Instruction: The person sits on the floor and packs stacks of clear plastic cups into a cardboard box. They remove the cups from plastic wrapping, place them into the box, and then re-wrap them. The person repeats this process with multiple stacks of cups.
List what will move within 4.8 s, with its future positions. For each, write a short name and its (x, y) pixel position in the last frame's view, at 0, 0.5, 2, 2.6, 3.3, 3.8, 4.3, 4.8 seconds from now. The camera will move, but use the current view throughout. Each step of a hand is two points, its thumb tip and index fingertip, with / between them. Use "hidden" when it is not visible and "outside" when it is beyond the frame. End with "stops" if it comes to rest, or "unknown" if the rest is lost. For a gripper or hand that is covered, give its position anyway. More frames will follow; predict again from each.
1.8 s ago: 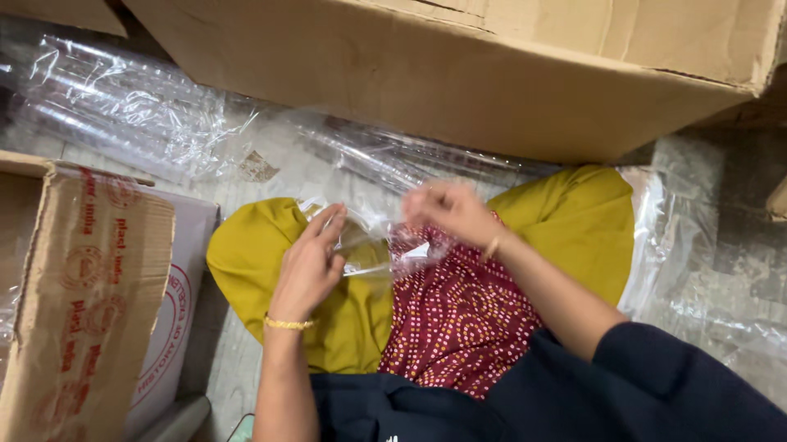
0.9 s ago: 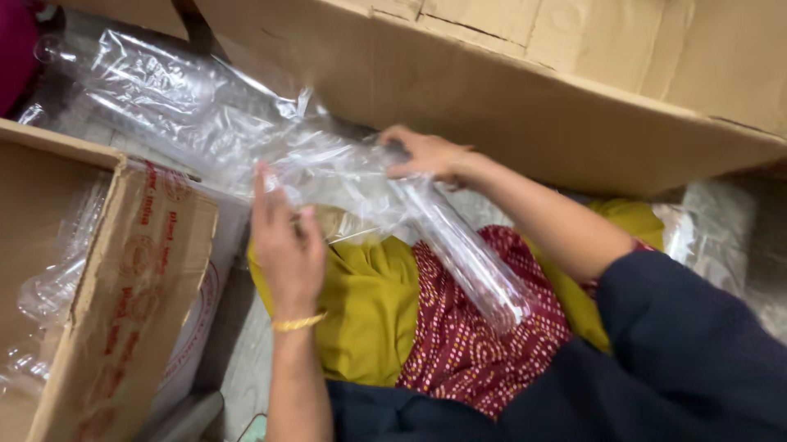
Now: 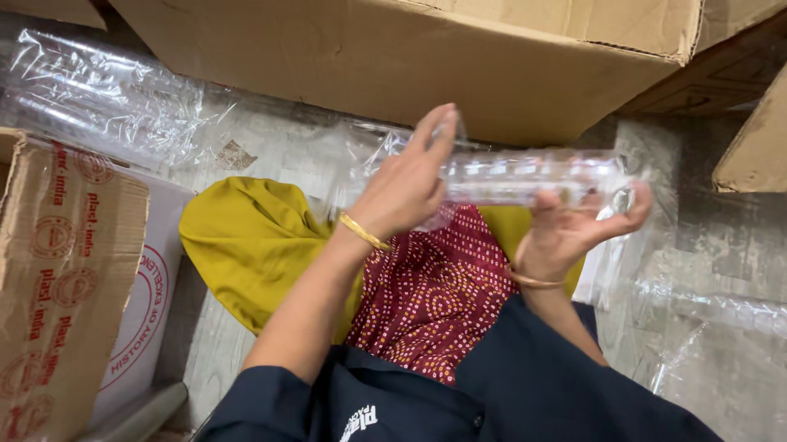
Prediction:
large plain cardboard box: (406, 59) (406, 59) (406, 59) (406, 59) (406, 59) (406, 59) outside outside
clear plastic bag: (393, 172) (474, 207) (447, 232) (443, 234) (454, 222) (464, 228) (433, 214) (433, 214)
stack of clear plastic cups: (516, 178) (416, 218) (424, 234) stops
stack of clear plastic cups: (393, 133) (393, 133) (542, 97) (520, 101) (611, 285) (444, 217) (424, 219) (424, 219)
left hand: (435, 182)/(451, 108) (562, 287)/(621, 217) (442, 198)/(438, 143) (493, 210)/(480, 198) (534, 227)/(568, 195) (576, 306)/(625, 269) (432, 48)/outside (526, 11)/outside
right hand: (540, 190)/(630, 185) (489, 250)/(462, 225) (486, 185)/(477, 153) (501, 208)/(548, 166) (674, 344)/(701, 308) (505, 275)/(502, 237) (646, 218)/(652, 193) (770, 53)/outside

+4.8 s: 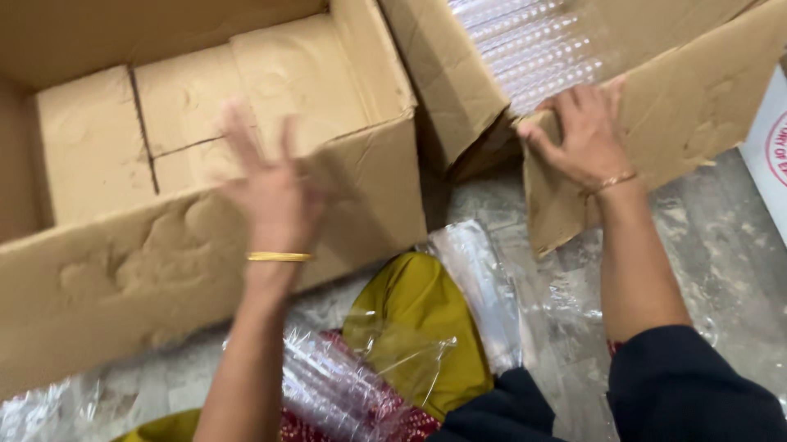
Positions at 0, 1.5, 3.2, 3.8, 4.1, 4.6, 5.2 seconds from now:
large plain cardboard box: (197, 172) (193, 150) (193, 150) (193, 150) (193, 150) (193, 150) (183, 169)
stack of clear plastic cups: hidden outside (305, 116) stops
stack of clear plastic cups: hidden hidden outside (245, 99) (182, 62) stops
stack of clear plastic cups: hidden hidden hidden hidden (583, 10) (344, 5) (204, 86)
left hand: (305, 185)/(288, 127) (449, 35)/outside (290, 103)/(277, 37) (276, 192)/(256, 150) (279, 140)/(276, 109) (369, 37)/outside (239, 146)/(235, 175)
right hand: (523, 130)/(544, 108) outside outside (485, 141)/(472, 120) (525, 90)/(488, 59) outside (330, 213)/(301, 178)

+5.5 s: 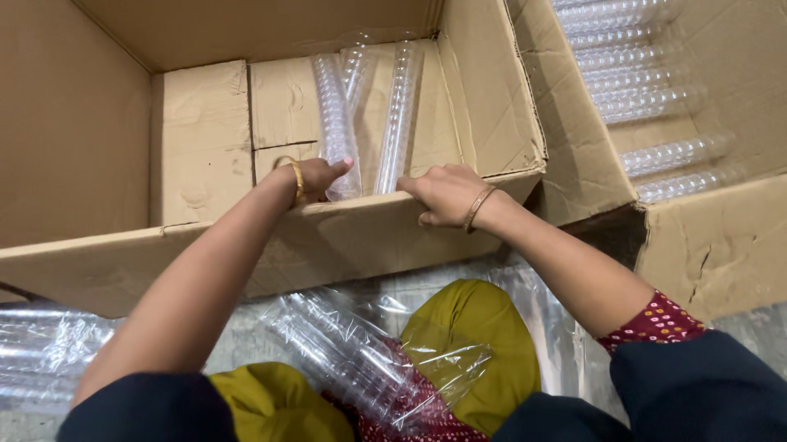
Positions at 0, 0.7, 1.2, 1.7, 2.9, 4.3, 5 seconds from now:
large plain cardboard box: (277, 147) (279, 152) (301, 217) (297, 202) (299, 237) (263, 312) (263, 312)
stack of clear plastic cups: (336, 125) (294, 177) (294, 177) (294, 177) (313, 175) (258, 394) (362, 292)
left hand: (350, 161)/(329, 181) (248, 247)/(241, 236) (271, 319)/(278, 312) (305, 302)/(310, 285) (297, 225)/(262, 203) (347, 356)/(281, 297) (404, 371)/(386, 331)
right hand: (423, 222)/(411, 193) (435, 216)/(431, 204) (454, 294)/(438, 282) (456, 271)/(440, 238) (457, 315)/(438, 279) (396, 246)/(397, 190) (401, 413)/(416, 343)

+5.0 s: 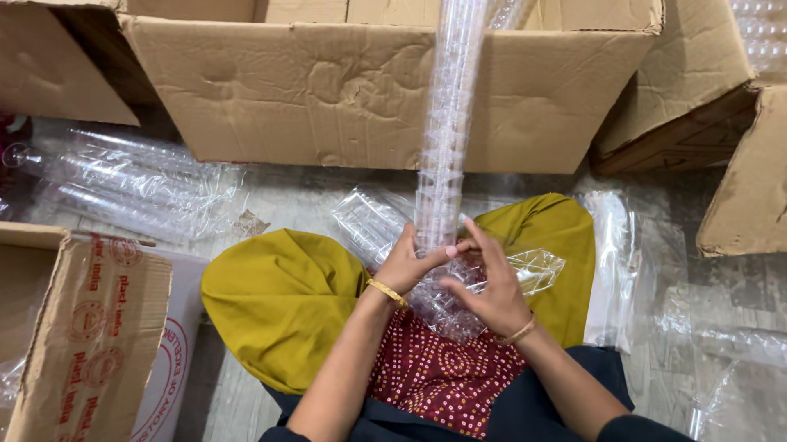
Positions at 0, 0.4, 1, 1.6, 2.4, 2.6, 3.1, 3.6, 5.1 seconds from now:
stack of clear plastic cups: (449, 123) (454, 126) (480, 129) (504, 132) (553, 128) (547, 121) (530, 116) (512, 118) (434, 169)
left hand: (452, 252)/(435, 225) (449, 259)/(413, 221) (453, 273)/(415, 229) (452, 283)/(416, 235) (432, 274)/(406, 230) (428, 262)/(404, 221) (422, 252)/(398, 209) (411, 250)/(386, 211) (452, 255)/(448, 239)
right hand: (444, 286)/(470, 224) (448, 266)/(453, 222) (458, 244)/(471, 212) (492, 207)/(503, 187) (558, 148)/(561, 111) (545, 166)/(551, 116) (551, 148)/(548, 98) (560, 114)/(563, 78) (462, 275)/(495, 219)

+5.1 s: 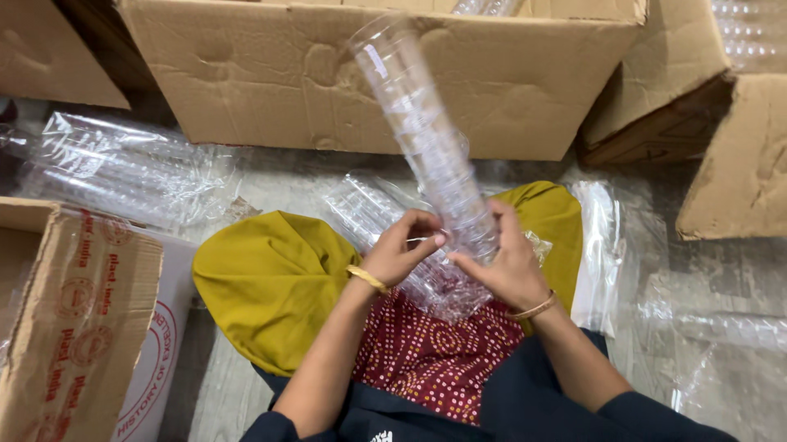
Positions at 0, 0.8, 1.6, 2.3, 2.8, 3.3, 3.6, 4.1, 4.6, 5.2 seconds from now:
clear plastic bag: (412, 246) (436, 251) (437, 292) (163, 186) (83, 155) (165, 176) stops
stack of clear plastic cups: (375, 239) (375, 239) (429, 339) (162, 226) (77, 190) hidden hidden hidden hidden hidden
stack of clear plastic cups: (393, 219) (393, 219) (456, 331) (164, 198) (81, 160) hidden hidden hidden hidden hidden
stack of clear plastic cups: (428, 141) (531, 326) (445, 284) (167, 168) (86, 134) hidden hidden hidden hidden hidden
clear plastic bag: hidden hidden hidden hidden hidden (608, 255) (600, 257) (602, 255) (508, 249) (500, 253)
left hand: (444, 239)/(440, 225) (472, 312)/(500, 278) (454, 286)/(490, 233) unknown
right hand: (453, 258)/(485, 205) (592, 385)/(579, 344) (485, 244)/(474, 232) (492, 106)/(491, 75) (555, 178)/(544, 164) (623, 246)/(636, 233) (586, 287)/(596, 272) (616, 260)/(617, 259) (551, 250)/(571, 231) (559, 252)/(567, 250)

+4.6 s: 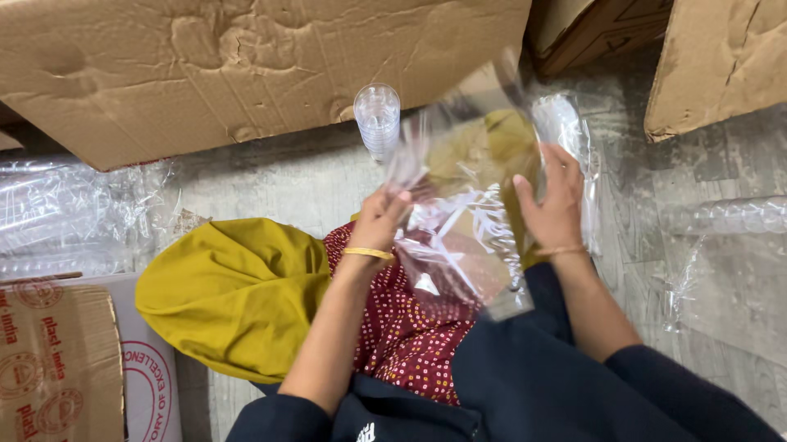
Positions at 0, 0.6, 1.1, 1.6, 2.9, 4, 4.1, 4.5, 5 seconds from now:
clear plastic bag: (465, 196) (461, 200) (379, 149) (289, 123) (269, 214) (311, 221) (304, 221) (325, 236) (283, 189)
clear plastic bag: hidden (517, 193) (571, 176) (573, 187) (552, 178) stops
left hand: (410, 198)/(414, 187) (402, 200)/(415, 195) (305, 191)/(317, 178) (197, 197)/(214, 187) (139, 237)/(100, 216) (293, 229)/(296, 214) (250, 238)/(252, 208) (296, 240)/(270, 183) (328, 243)/(327, 207)
right hand: (512, 186)/(529, 159) (527, 181)/(536, 176) (627, 184)/(636, 184) (546, 201)/(565, 183) (398, 176)/(394, 178) (347, 220)/(374, 215) (363, 208)/(381, 200) (317, 232)/(307, 222) (294, 213)/(248, 189)

